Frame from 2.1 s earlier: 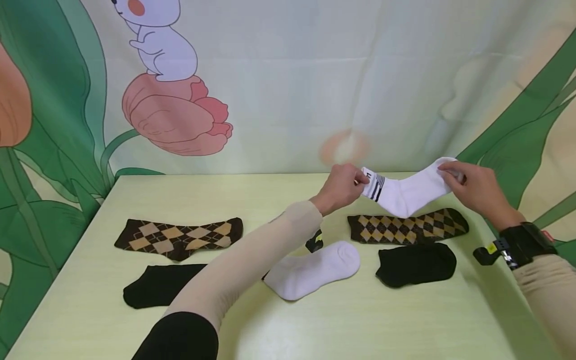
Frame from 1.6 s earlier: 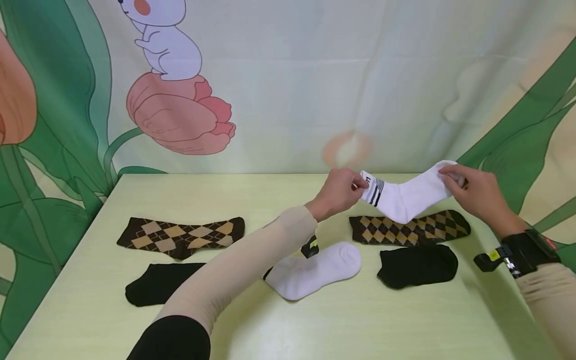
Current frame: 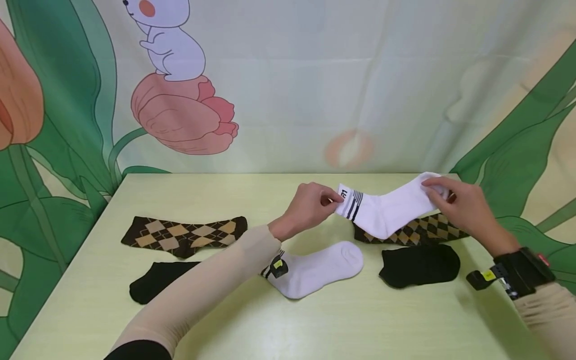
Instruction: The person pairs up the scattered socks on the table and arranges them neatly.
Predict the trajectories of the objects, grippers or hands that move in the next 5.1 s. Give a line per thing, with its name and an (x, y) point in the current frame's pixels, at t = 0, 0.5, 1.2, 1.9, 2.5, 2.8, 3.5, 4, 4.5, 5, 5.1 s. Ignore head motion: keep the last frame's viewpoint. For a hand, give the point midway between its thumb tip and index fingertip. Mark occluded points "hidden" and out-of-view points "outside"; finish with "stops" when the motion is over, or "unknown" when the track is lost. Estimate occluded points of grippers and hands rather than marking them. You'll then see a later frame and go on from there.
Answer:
white sock with black stripes: (388, 212) (377, 216) (361, 221) (345, 228) (332, 237) (325, 240) (314, 247) (309, 252) (307, 256) stops
left hand: (327, 200) (316, 204) (301, 208) (285, 215) (271, 223) (266, 226) (257, 232) (252, 235) (248, 240) stops
right hand: (404, 188) (396, 193) (385, 200) (370, 207) (360, 216) (355, 219) (346, 225) (342, 229) (338, 233) (335, 237) (334, 238)

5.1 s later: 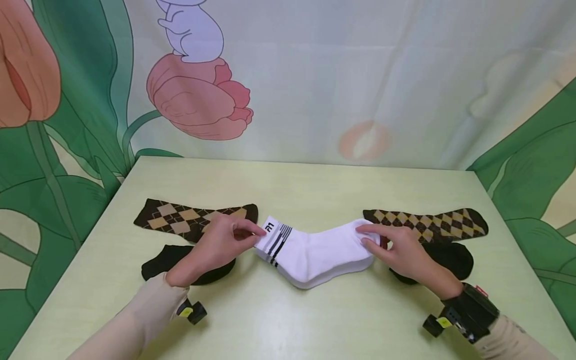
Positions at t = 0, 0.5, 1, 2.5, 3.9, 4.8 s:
left hand: (258, 232) (260, 236) (260, 239) (260, 241) (262, 239) (273, 254)
right hand: (346, 231) (345, 235) (343, 237) (342, 240) (343, 240) (337, 246)

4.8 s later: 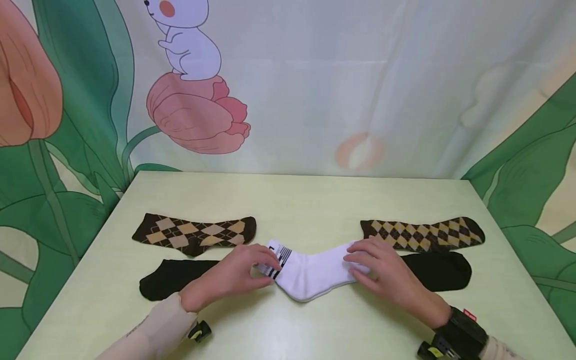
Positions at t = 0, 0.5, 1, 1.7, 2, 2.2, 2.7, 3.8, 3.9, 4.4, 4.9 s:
white sock with black stripes: (313, 273) (312, 273) (312, 273) (312, 272) (312, 268) (312, 263) (312, 250) (312, 222) (312, 220) (312, 209) (312, 201)
white sock with black stripes: (313, 297) (312, 297) (312, 297) (312, 294) (312, 290) (312, 284) (312, 270) (312, 239) (312, 236) (313, 224) (312, 216)
left hand: (272, 265) (271, 268) (271, 270) (273, 270) (273, 267) (275, 262) (277, 251) (279, 226) (278, 223) (279, 213) (280, 206)
right hand: (335, 256) (331, 264) (332, 269) (333, 266) (332, 262) (332, 256) (330, 244) (326, 221) (326, 219) (320, 210) (317, 204)

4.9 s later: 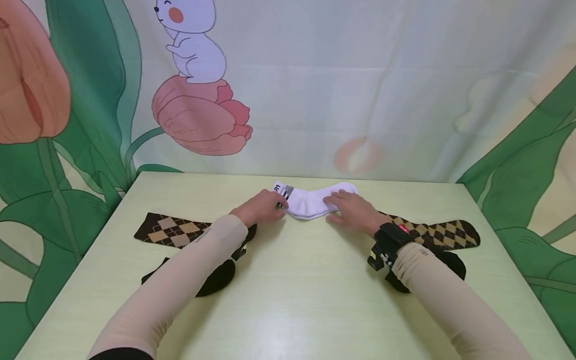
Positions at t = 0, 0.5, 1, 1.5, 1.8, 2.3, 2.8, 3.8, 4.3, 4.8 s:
left hand: (280, 207) (281, 201) (282, 199) (282, 199) (282, 199) (282, 196) (277, 193) (256, 196) (240, 199) (226, 202)
right hand: (316, 206) (316, 201) (315, 200) (315, 199) (316, 200) (315, 198) (313, 198) (298, 202) (288, 204) (280, 207)

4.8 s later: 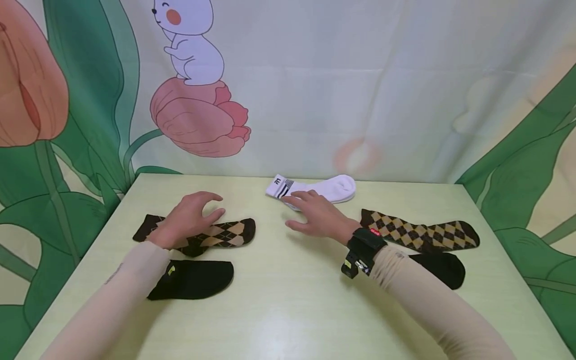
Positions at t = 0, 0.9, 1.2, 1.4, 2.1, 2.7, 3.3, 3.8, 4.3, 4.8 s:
brown argyle sock with large diamonds: (201, 240) (201, 240) (201, 240) (201, 240) (201, 240) (201, 240) (184, 234) (186, 233) stops
left hand: (225, 203) (193, 205) (184, 207) (179, 209) (165, 216) (165, 220) stops
right hand: (279, 208) (261, 213) (256, 215) (252, 216) (241, 221) (237, 229) (239, 232) stops

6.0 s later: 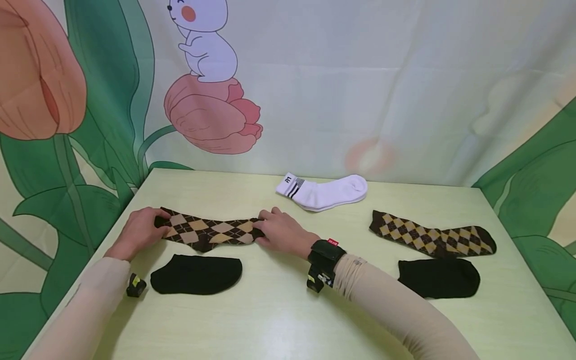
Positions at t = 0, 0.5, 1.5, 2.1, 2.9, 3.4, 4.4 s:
brown argyle sock with large diamonds: (207, 232) (207, 232) (207, 231) (209, 229) (212, 228) (217, 228) (232, 232)
left hand: (177, 218) (175, 217) (172, 212) (174, 210) (176, 208) (180, 208) (191, 210)
right hand: (253, 228) (253, 227) (254, 224) (257, 223) (260, 223) (265, 223) (281, 226)

